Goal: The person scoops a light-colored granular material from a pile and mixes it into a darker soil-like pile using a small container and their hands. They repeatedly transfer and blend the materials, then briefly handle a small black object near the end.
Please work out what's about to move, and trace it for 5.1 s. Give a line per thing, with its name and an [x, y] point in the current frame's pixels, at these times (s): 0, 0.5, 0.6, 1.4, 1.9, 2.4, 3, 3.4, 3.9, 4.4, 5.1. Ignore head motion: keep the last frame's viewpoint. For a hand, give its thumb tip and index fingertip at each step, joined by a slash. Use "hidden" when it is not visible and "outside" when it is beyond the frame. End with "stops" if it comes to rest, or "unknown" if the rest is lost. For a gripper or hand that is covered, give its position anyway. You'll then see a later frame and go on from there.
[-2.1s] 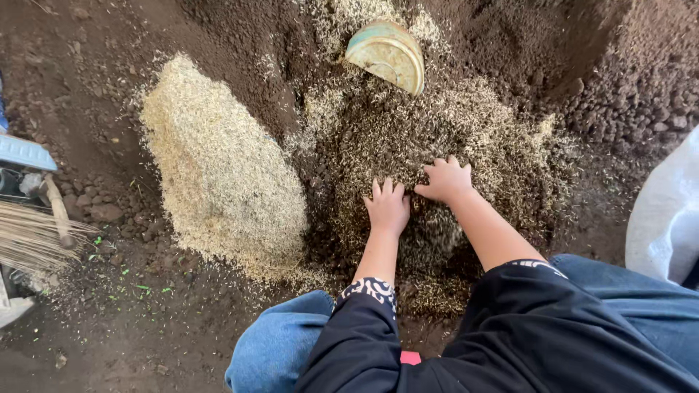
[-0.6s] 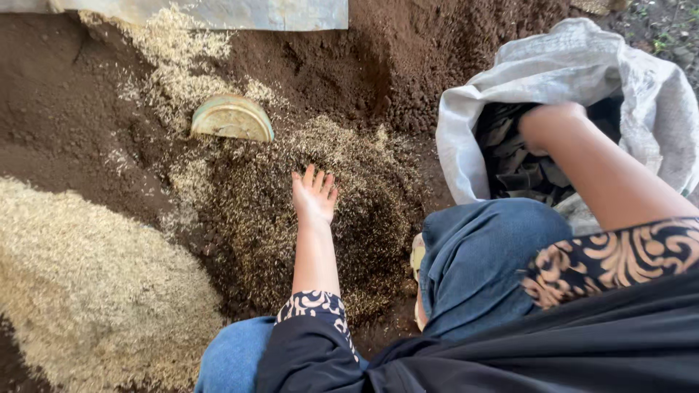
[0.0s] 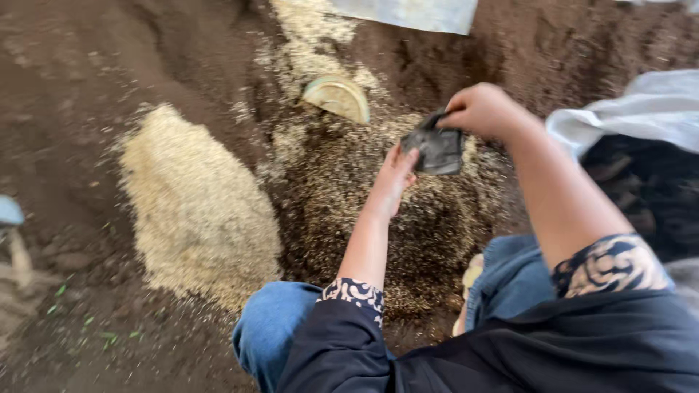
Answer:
small black plastic planting bag: [434, 146] [375, 187] [373, 188] [358, 175] [368, 176] [374, 180] [376, 168] [363, 197] [366, 186] [369, 183] [365, 189]
left hand: [406, 153]/[406, 148] [378, 191]/[368, 185] [373, 192]/[368, 188] [357, 189]/[356, 192] [349, 179]/[345, 173] [355, 186]/[354, 182] [361, 197]/[365, 191] [344, 184]/[345, 183] [347, 185]/[347, 182] [354, 192]/[351, 184] [345, 184]/[343, 181]
right hand: [444, 127]/[454, 119] [370, 174]/[385, 181] [365, 178]/[381, 184] [363, 167]/[366, 185] [381, 158]/[373, 163] [380, 159]/[373, 165] [375, 165]/[368, 161] [375, 212]/[362, 207] [366, 174]/[363, 178] [376, 152]/[363, 169] [370, 173]/[360, 175]

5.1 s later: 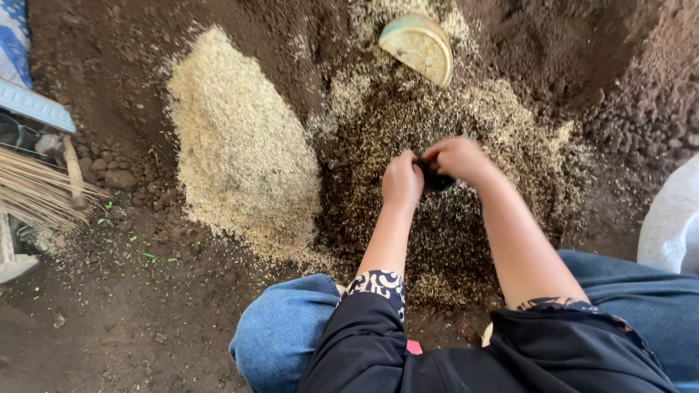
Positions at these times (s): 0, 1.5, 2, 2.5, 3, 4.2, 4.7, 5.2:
left hand: [413, 164]/[412, 160] [423, 161]/[418, 162] [427, 161]/[424, 159] [424, 160]/[422, 157] [428, 160]/[424, 159] [424, 171]/[419, 163] [424, 178]/[412, 162] [418, 166]/[413, 167]
right hand: [446, 159]/[432, 157] [462, 172]/[470, 147] [472, 189]/[471, 176] [455, 144]/[449, 140] [456, 151]/[458, 153] [470, 181]/[466, 159] [465, 181]/[464, 174] [451, 171]/[457, 166]

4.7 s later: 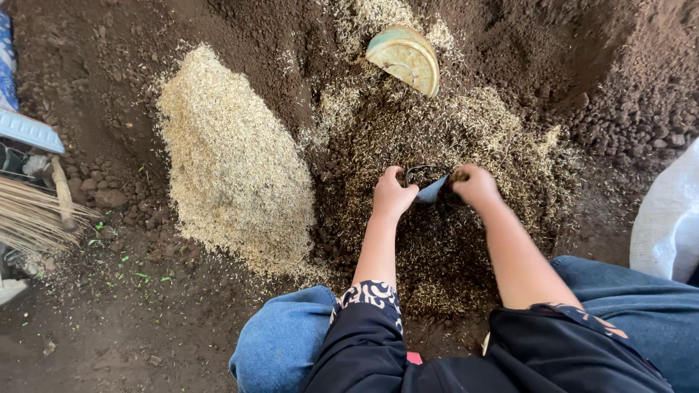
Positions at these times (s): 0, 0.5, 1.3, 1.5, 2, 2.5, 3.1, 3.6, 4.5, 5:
small black plastic planting bag: [427, 183] [423, 188] [417, 178] [415, 180] [411, 179] [412, 172] [427, 169] [423, 167] [418, 172] [415, 176]
left hand: [412, 186]/[399, 171] [406, 175]/[400, 176] [399, 169]/[395, 174] [398, 173]/[394, 172] [402, 178]/[390, 185] [402, 175]/[401, 180] [436, 179]/[433, 184] [421, 175]/[422, 182] [411, 170]/[405, 175] [404, 184]/[401, 186]
right hand: [453, 187]/[451, 180] [438, 178]/[444, 172] [428, 160]/[431, 160] [446, 150]/[446, 150] [453, 163]/[449, 153] [430, 177]/[417, 175] [446, 188]/[441, 185] [444, 186]/[434, 179] [435, 189]/[424, 185] [431, 171]/[432, 165]

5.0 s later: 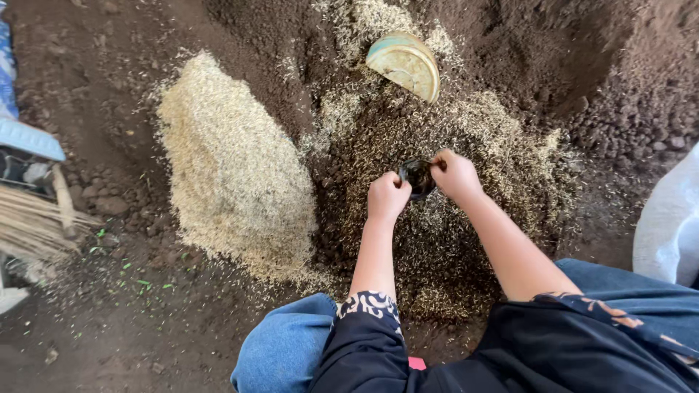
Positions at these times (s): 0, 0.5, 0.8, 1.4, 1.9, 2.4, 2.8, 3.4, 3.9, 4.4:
small black plastic planting bag: [417, 178] [425, 183] [424, 179] [432, 180] [424, 183] [420, 182] [415, 187] [415, 191] [418, 183] [420, 185]
left hand: [407, 186]/[403, 188] [413, 192]/[405, 195] [414, 178]/[406, 165] [415, 178]/[418, 175] [406, 185]/[402, 191] [409, 187]/[400, 199] [401, 185]/[392, 177] [411, 198]/[390, 193] [411, 191]/[409, 200] [408, 190]/[402, 197]
right hand: [433, 173]/[435, 166] [442, 172]/[439, 160] [443, 176]/[433, 171] [434, 205]/[426, 181] [428, 201]/[415, 190] [433, 173]/[435, 166] [434, 180]/[438, 186] [446, 196]/[436, 179] [427, 168]/[421, 158] [446, 212]/[442, 199]

